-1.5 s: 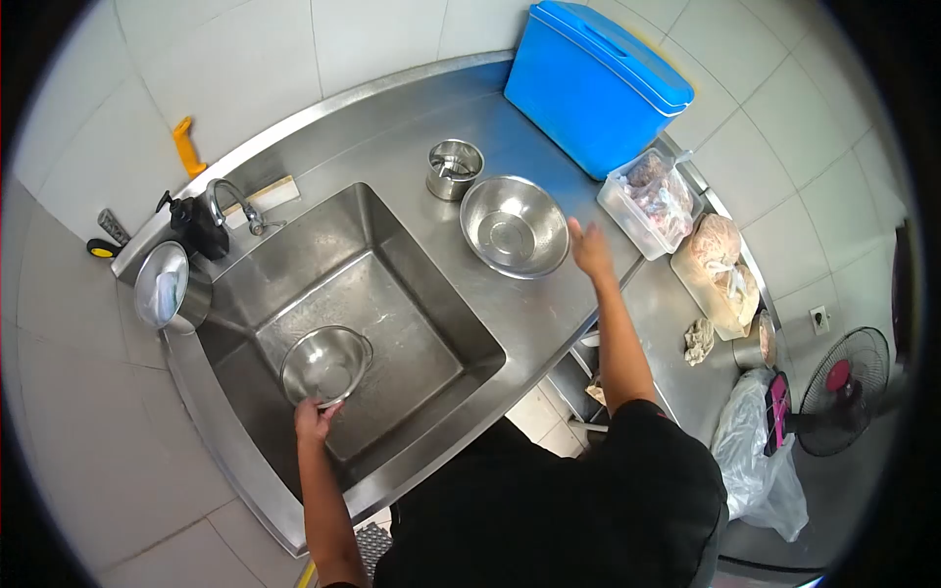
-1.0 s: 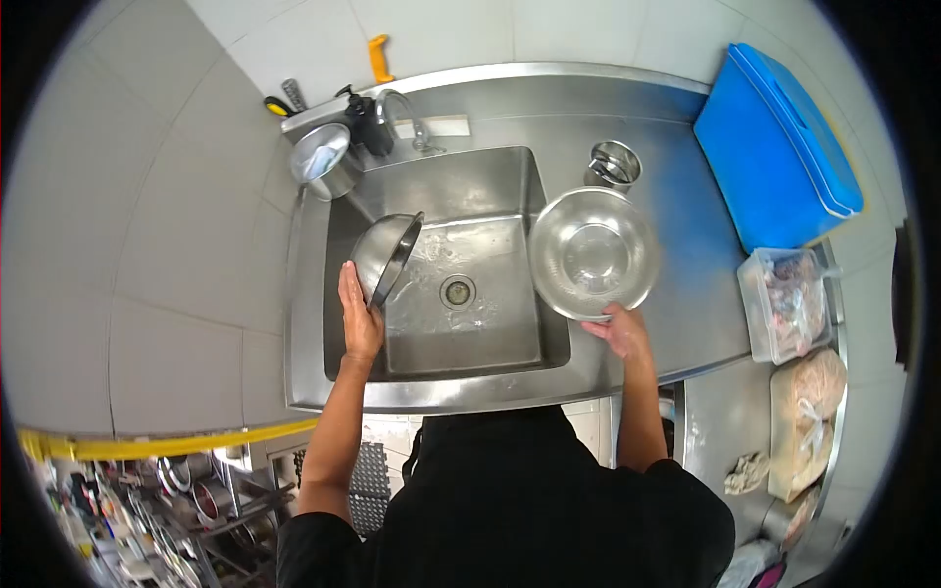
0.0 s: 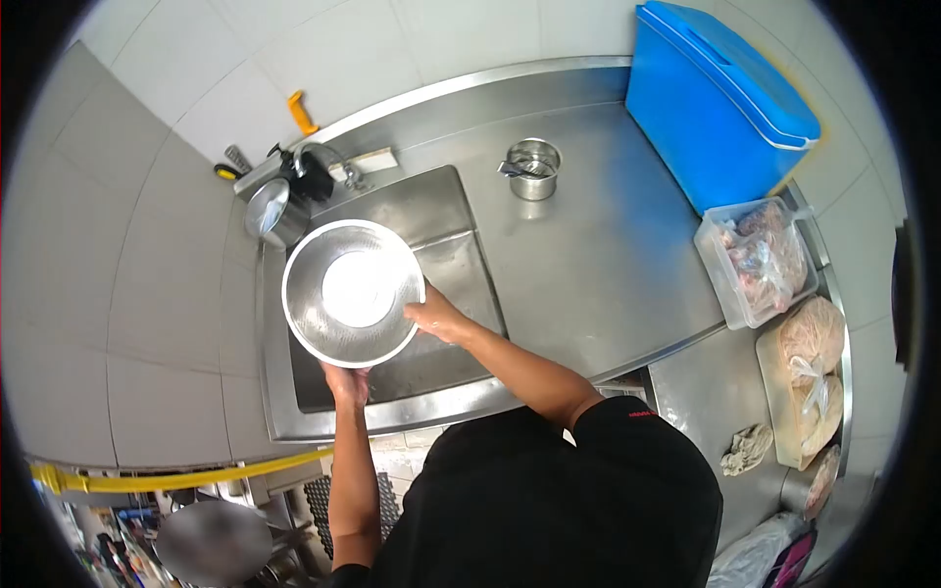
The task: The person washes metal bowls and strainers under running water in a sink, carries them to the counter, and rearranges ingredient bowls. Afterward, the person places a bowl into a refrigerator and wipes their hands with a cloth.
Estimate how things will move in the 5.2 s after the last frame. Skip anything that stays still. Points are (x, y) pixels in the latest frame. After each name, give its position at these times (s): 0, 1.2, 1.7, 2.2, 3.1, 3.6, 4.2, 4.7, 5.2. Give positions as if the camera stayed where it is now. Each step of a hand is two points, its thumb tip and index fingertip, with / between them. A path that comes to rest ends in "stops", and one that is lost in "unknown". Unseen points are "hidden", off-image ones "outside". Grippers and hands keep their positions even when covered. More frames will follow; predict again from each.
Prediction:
large steel mixing bowl: (353, 293) hidden hidden hidden outside outside outside outside outside
small steel pot with utensils: (531, 169) hidden hidden hidden (380, 582) outside outside outside outside

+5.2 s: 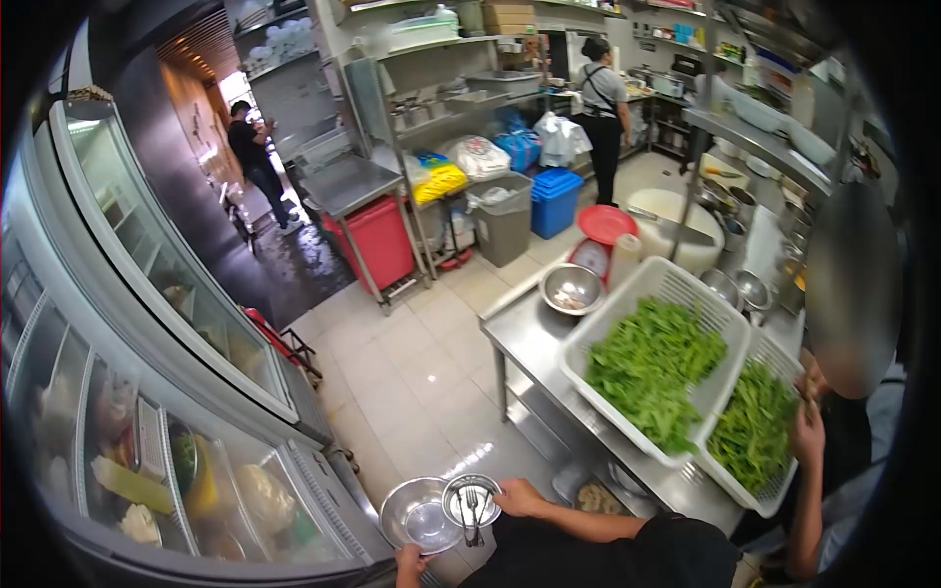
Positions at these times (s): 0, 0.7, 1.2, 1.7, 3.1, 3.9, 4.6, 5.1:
large steel mixing bowl: (421, 516) (357, 378) (391, 280) (436, 239) (629, 135) (717, 139) (728, 150) (727, 149)
small steel pot with utensils: (472, 501) (398, 345) (422, 268) (478, 222) (664, 159) (751, 168) (757, 176) (750, 172)
left hand: (417, 546)/(416, 541) (353, 395)/(355, 394) (369, 292)/(374, 292) (415, 245)/(418, 247) (612, 137)/(615, 140) (703, 136)/(706, 141) (715, 146)/(718, 150) (701, 139)/(701, 141)
right hand: (495, 496)/(499, 495) (414, 343)/(420, 346) (432, 270)/(436, 276) (485, 223)/(488, 231) (666, 160)/(664, 164) (751, 171)/(749, 174) (760, 177)/(758, 180) (753, 159)/(755, 163)

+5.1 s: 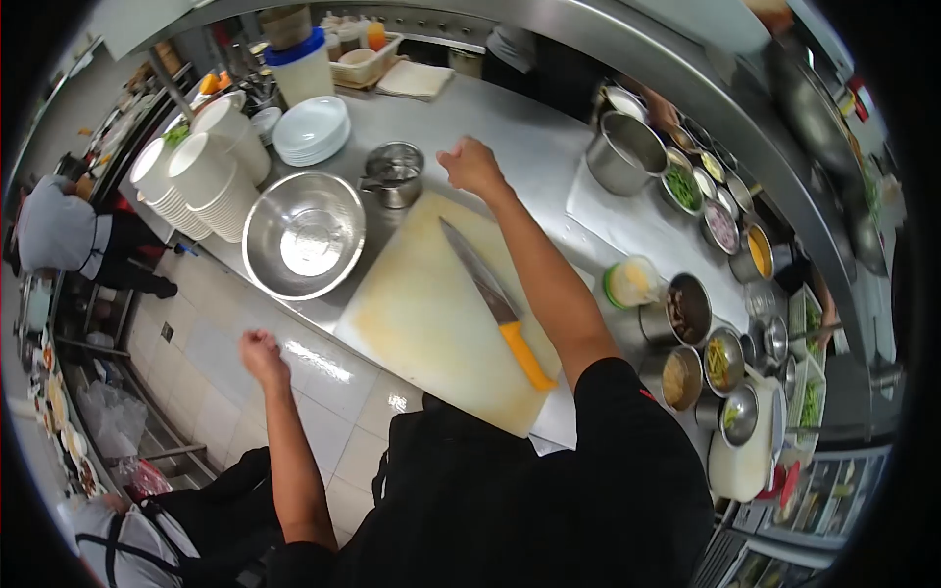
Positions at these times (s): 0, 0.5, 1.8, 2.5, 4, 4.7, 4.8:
orange-handled chef's knife: (498, 307) (524, 318) (517, 358) (517, 358) (517, 358) (570, 394) (625, 438)
left hand: (247, 330)/(256, 331) (416, 454)/(417, 454) unknown
right hand: (450, 159)/(457, 159) (571, 370)/(564, 374) unknown

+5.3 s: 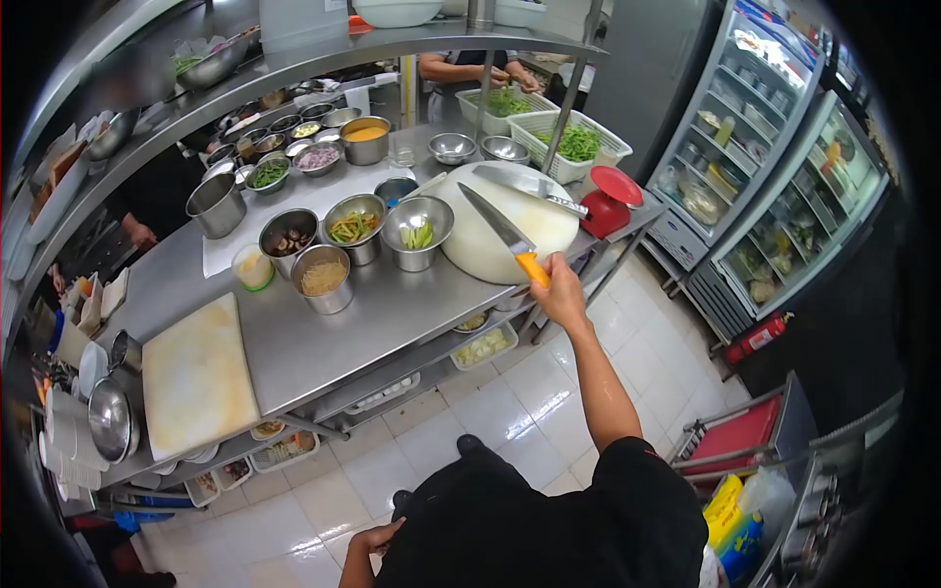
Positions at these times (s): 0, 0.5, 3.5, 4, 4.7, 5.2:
orange-handled chef's knife: (510, 238) (524, 201) hidden (514, 227) stops
left hand: (400, 517)/(403, 538) (453, 490)/(455, 509) outside/(467, 578) outside outside outside
right hand: (536, 281)/(548, 266) (539, 246)/(546, 245) unknown

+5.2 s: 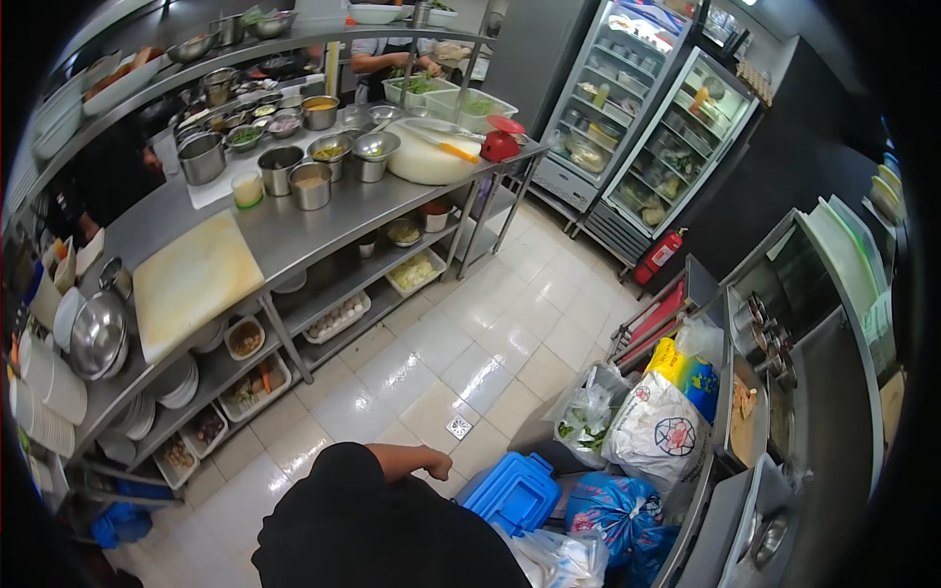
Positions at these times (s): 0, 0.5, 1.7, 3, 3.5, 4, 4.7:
white paper towel: hidden (542, 414) (353, 309) hidden hidden hidden hidden
left hand: (444, 479)/(434, 473) (368, 430)/(366, 420) (358, 330)/(349, 309) (331, 407)/(325, 412) (330, 436)/(319, 439) (320, 442)/(311, 442) (331, 429)/(319, 428)
right hand: (604, 502)/(612, 494) (467, 351)/(471, 331) (350, 289)/(331, 292) (587, 126)/(534, 86) (572, 117)/(494, 111) (662, 102)/(628, 69) (594, 174)/(555, 165)

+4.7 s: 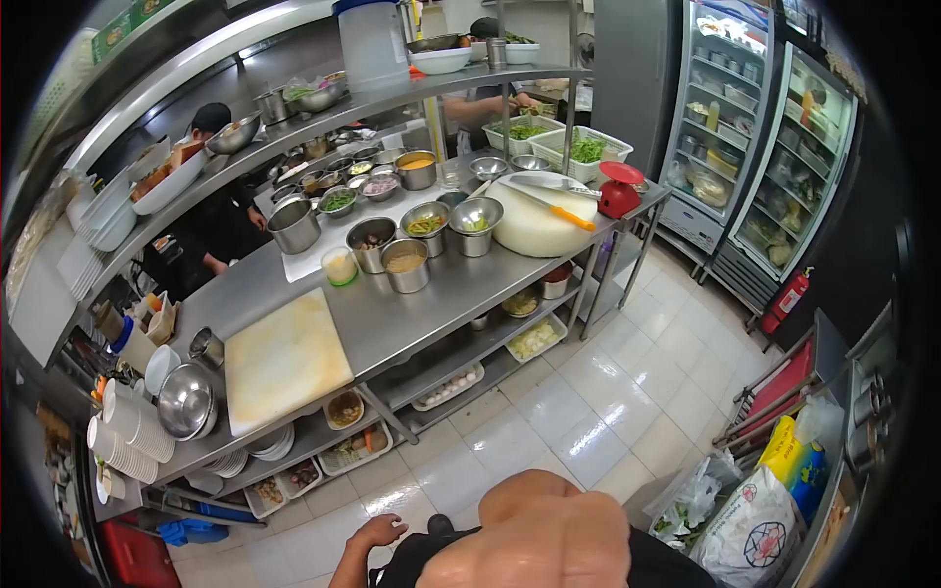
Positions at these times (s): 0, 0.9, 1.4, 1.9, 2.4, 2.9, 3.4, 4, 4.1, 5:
white paper towel: hidden (428, 531) (724, 484) (800, 486) (726, 472) (697, 465) (682, 461) hidden hidden hidden
left hand: (408, 528)/(398, 521) (386, 517)/(380, 512) (403, 496)/(397, 493) (431, 513)/(422, 504) (460, 525)/(446, 519) (454, 526)/(442, 520) (502, 505)/(495, 495) (520, 503)/(510, 496) (511, 510)/(500, 504) (466, 482)/(453, 479)

